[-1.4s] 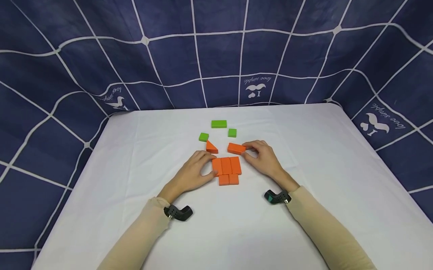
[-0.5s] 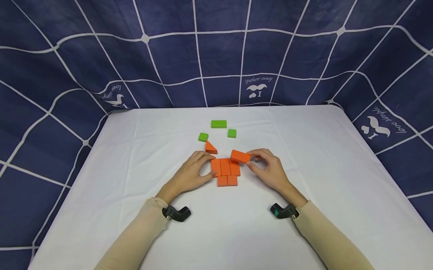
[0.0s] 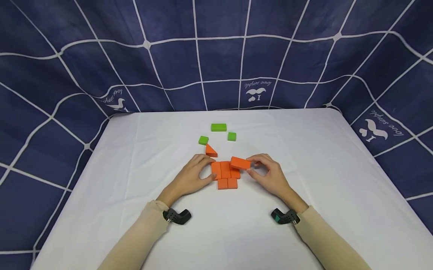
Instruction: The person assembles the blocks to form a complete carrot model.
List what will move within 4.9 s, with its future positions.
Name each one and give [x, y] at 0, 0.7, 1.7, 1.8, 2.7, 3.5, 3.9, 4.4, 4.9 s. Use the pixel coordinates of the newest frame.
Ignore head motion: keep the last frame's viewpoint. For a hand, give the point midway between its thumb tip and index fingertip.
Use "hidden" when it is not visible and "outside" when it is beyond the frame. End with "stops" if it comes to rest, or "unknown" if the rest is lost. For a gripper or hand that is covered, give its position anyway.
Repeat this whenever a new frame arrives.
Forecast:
orange rectangular block: [240, 164] [239, 169] [230, 191] [230, 192] stops
right hand: [246, 168] [244, 173] [235, 192] [234, 193] [233, 197] [229, 171] [219, 157] [208, 152] [212, 150]

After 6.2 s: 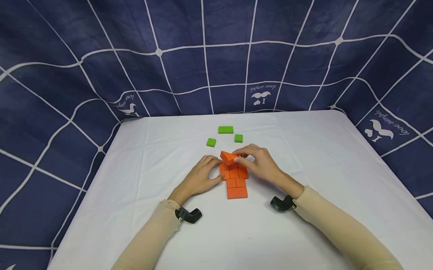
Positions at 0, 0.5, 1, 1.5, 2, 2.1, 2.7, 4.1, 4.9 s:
orange triangular block: [228, 157] [232, 167] [237, 181] [238, 194] [237, 200] stops
right hand: [232, 159] [237, 168] [241, 182] [242, 195] [241, 202] [241, 202] [241, 203] [232, 130] [229, 130]

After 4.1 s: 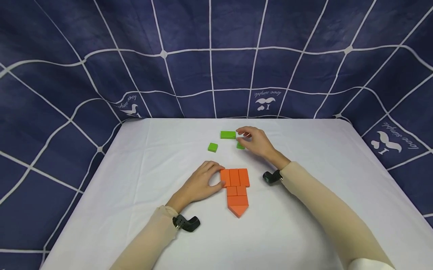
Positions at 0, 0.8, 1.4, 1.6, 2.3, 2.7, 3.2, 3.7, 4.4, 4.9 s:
green rectangular block: [228, 135] [228, 135] [228, 135] [228, 136] [229, 148] [234, 159] [234, 163] stops
right hand: [235, 135] [232, 135] [232, 135] [231, 137] [234, 150] [239, 160] [239, 163] [239, 165] [240, 158] [244, 142]

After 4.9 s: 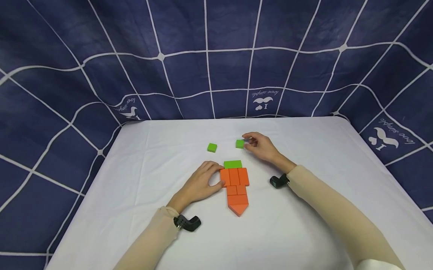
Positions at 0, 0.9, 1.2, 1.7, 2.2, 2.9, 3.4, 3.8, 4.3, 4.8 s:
small green square block: [240, 143] [241, 148] [242, 154] [242, 156] [242, 157] [242, 158] [242, 158] [242, 158] [242, 158] hidden
small green square block: [212, 148] [212, 148] [212, 148] [212, 148] [212, 148] [212, 148] [212, 147] [213, 147] [219, 148] [224, 156]
right hand: [242, 142] [242, 148] [243, 154] [243, 159] [242, 158] [217, 145] [209, 148] [211, 147] [218, 149] [222, 156]

